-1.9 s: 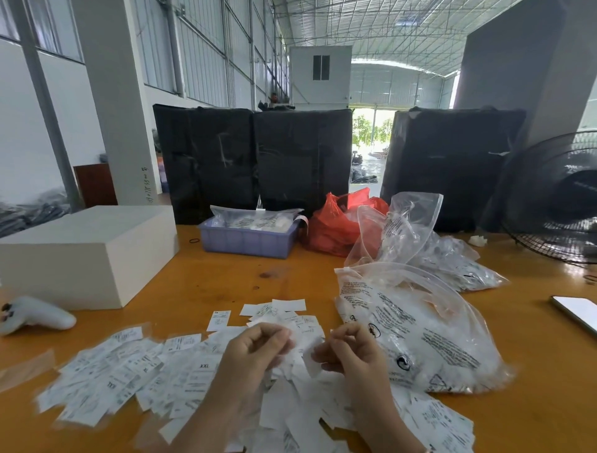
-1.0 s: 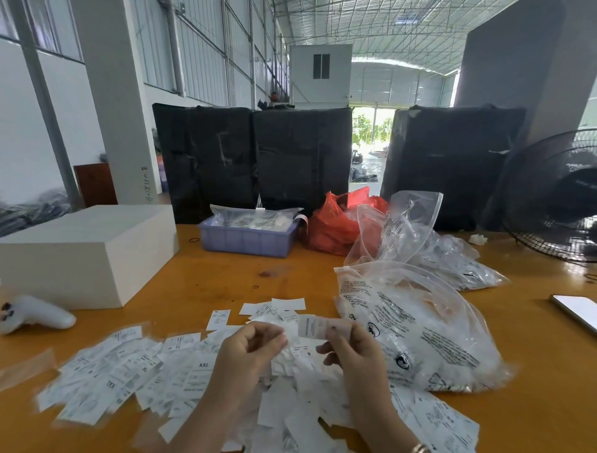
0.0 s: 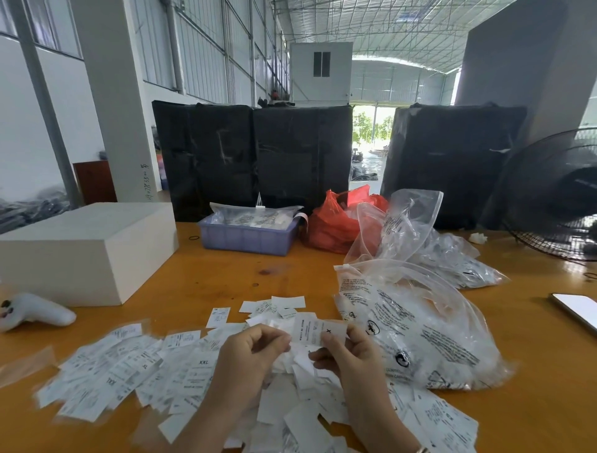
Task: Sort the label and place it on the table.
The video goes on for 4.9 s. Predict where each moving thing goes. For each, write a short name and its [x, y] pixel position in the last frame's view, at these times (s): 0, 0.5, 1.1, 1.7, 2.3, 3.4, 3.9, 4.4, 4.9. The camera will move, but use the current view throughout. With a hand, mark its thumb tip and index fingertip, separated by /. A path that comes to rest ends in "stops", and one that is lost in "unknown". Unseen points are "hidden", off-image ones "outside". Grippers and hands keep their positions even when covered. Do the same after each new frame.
white printed size label: [320, 333] [318, 335] [333, 327] [330, 331] [334, 328] [319, 340] [317, 341] [323, 339] [321, 335]

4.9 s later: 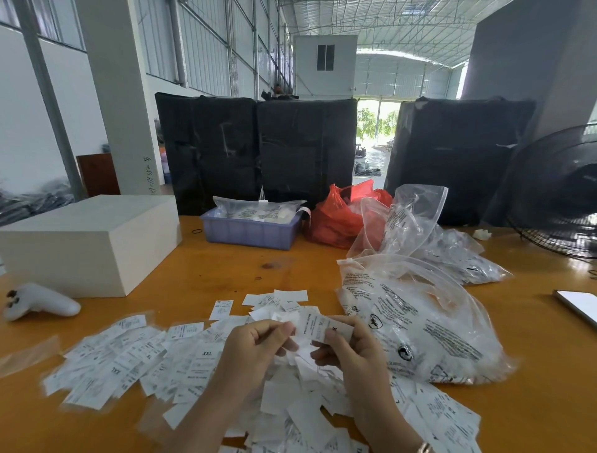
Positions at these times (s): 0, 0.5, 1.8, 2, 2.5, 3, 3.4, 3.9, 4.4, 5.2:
white printed size label: [325, 328] [312, 343] [322, 328] [320, 329] [322, 328] [320, 343] [303, 340] [278, 352] hidden hidden
small clear plastic sleeve: [290, 338] [290, 341] [290, 339] [290, 339] [291, 338] [292, 344] [287, 345] [276, 354] hidden hidden
left hand: [289, 325]/[296, 330] [293, 328]/[298, 337] [297, 334]/[293, 330] [297, 334]/[291, 331] [297, 335]/[289, 331] [299, 336]/[293, 327] [304, 342]/[301, 336] [286, 330]/[284, 325] [230, 324]/[223, 309] [258, 325]/[254, 316]
right hand: [326, 331]/[321, 327] [313, 345]/[305, 342] [325, 333]/[318, 329] [323, 334]/[317, 330] [324, 333]/[317, 330] [324, 345]/[315, 345] [317, 339]/[314, 320] [303, 343]/[291, 335] [413, 309]/[400, 291] [398, 292]/[396, 283]

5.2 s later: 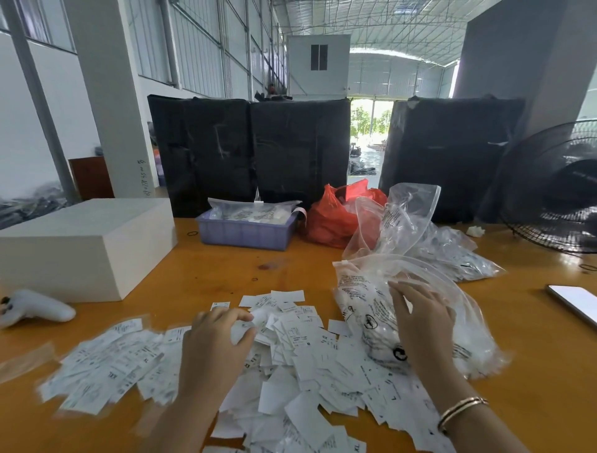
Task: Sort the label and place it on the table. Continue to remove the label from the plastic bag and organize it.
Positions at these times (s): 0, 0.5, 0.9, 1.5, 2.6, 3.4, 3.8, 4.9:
white printed size label: hidden hidden hidden hidden [322, 322] [320, 335] [322, 335] [314, 337]
small clear plastic sleeve: hidden [331, 314] [302, 338] [261, 319] [284, 327] stops
left hand: [254, 326]/[251, 317] [282, 323]/[286, 326] [313, 349]/[306, 333] [262, 315]/[265, 312] [283, 321]/[287, 308] [298, 332]/[294, 314] [298, 331]/[296, 314] [295, 325]/[289, 321]
right hand: [392, 290]/[390, 281] [354, 300]/[342, 298] [314, 329]/[304, 327] [300, 349]/[297, 322] [326, 332]/[317, 319] [319, 331]/[321, 328] [321, 328]/[323, 327] [314, 336]/[313, 327]

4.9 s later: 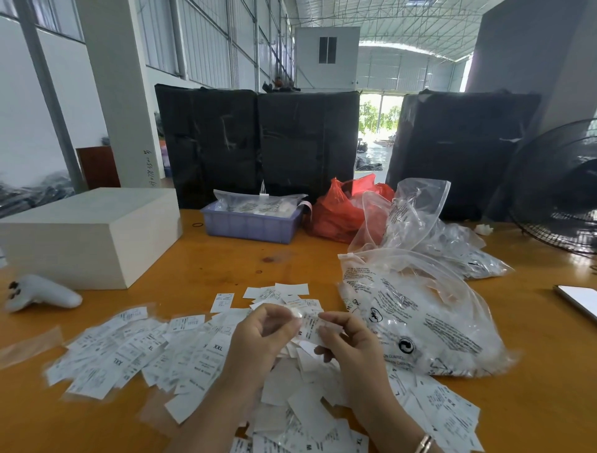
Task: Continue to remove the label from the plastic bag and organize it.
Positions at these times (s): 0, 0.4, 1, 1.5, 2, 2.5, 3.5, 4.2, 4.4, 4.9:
white printed size label: [319, 330] [319, 325] [307, 326] [285, 332] [202, 330] hidden hidden hidden hidden hidden
small clear plastic sleeve: [292, 320] [292, 327] [292, 330] [285, 333] [202, 332] hidden hidden hidden hidden hidden
white printed size label: hidden hidden hidden hidden hidden hidden hidden hidden [286, 317] [314, 304]
small clear plastic sleeve: hidden hidden hidden hidden hidden hidden [274, 305] [245, 295] [247, 298] [254, 301]
left hand: [300, 317]/[294, 313] [298, 324]/[297, 317] [304, 324]/[305, 322] [302, 321]/[296, 320] [218, 322]/[199, 301] [271, 324]/[274, 316] [268, 297]/[273, 307] [239, 288]/[249, 295] [243, 289]/[253, 298] [260, 313]/[256, 286]
right hand: [319, 329]/[318, 320] [319, 326]/[319, 314] [310, 334]/[315, 307] [317, 334]/[302, 323] [319, 371]/[325, 332] [326, 341]/[328, 347] [349, 312]/[336, 310] [273, 313]/[283, 322] [289, 305]/[300, 330] [328, 285]/[317, 293]

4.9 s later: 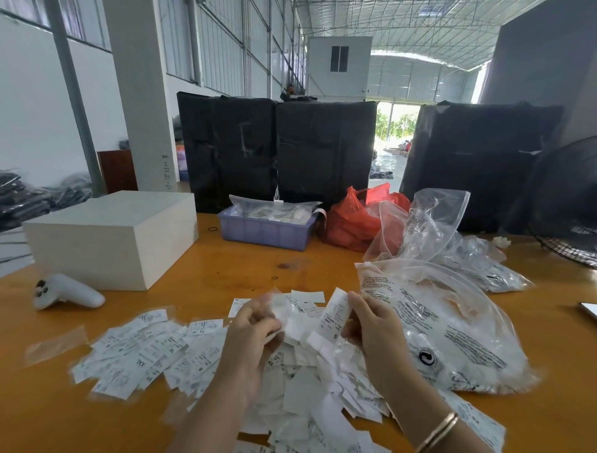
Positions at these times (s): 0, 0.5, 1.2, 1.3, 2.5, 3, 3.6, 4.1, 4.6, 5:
white printed size label: [335, 313] [348, 339] [353, 328] [349, 331] [353, 327] [323, 330] [326, 335] [227, 339] hidden hidden
small clear plastic sleeve: [275, 308] [286, 325] [286, 318] [288, 319] [301, 337] [305, 328] [324, 336] [226, 339] hidden hidden
left hand: [280, 321]/[277, 293] [314, 331]/[309, 328] [312, 319]/[314, 318] [315, 319]/[315, 319] [334, 345]/[330, 335] [331, 334]/[320, 323] [319, 332]/[318, 316] [222, 322]/[220, 305] [291, 317]/[302, 315] [322, 333]/[323, 335]
right hand: [349, 295]/[338, 302] [351, 337]/[347, 319] [348, 335]/[348, 335] [344, 336]/[341, 334] [350, 327]/[349, 332] [345, 332]/[345, 331] [350, 331]/[342, 318] [336, 365]/[333, 337] [336, 336]/[332, 347] [342, 330]/[336, 329]

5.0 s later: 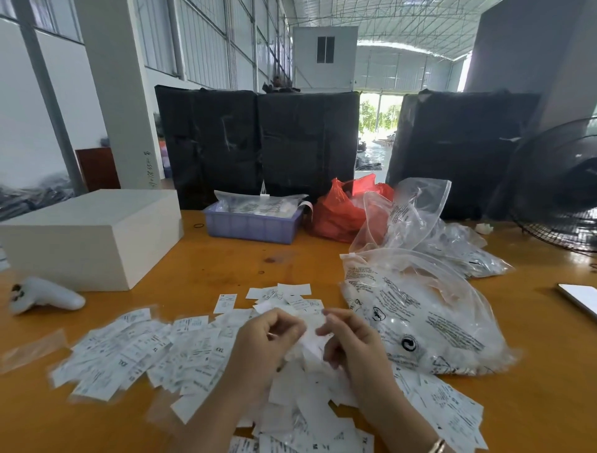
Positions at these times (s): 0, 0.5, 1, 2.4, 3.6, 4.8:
white printed size label: hidden hidden hidden [339, 302] [319, 323] [285, 341]
small clear plastic sleeve: [310, 331] [254, 299] [257, 300] [294, 339] [292, 339] [284, 343]
left hand: [305, 324]/[306, 326] [252, 291]/[259, 299] [257, 292]/[263, 298] [296, 317]/[302, 322] [298, 321]/[301, 323] [291, 315]/[292, 315]
right hand: [324, 320]/[318, 319] [289, 334]/[303, 345] [292, 318]/[295, 328] [343, 303]/[344, 307] [320, 319]/[318, 319] [296, 340]/[288, 325]

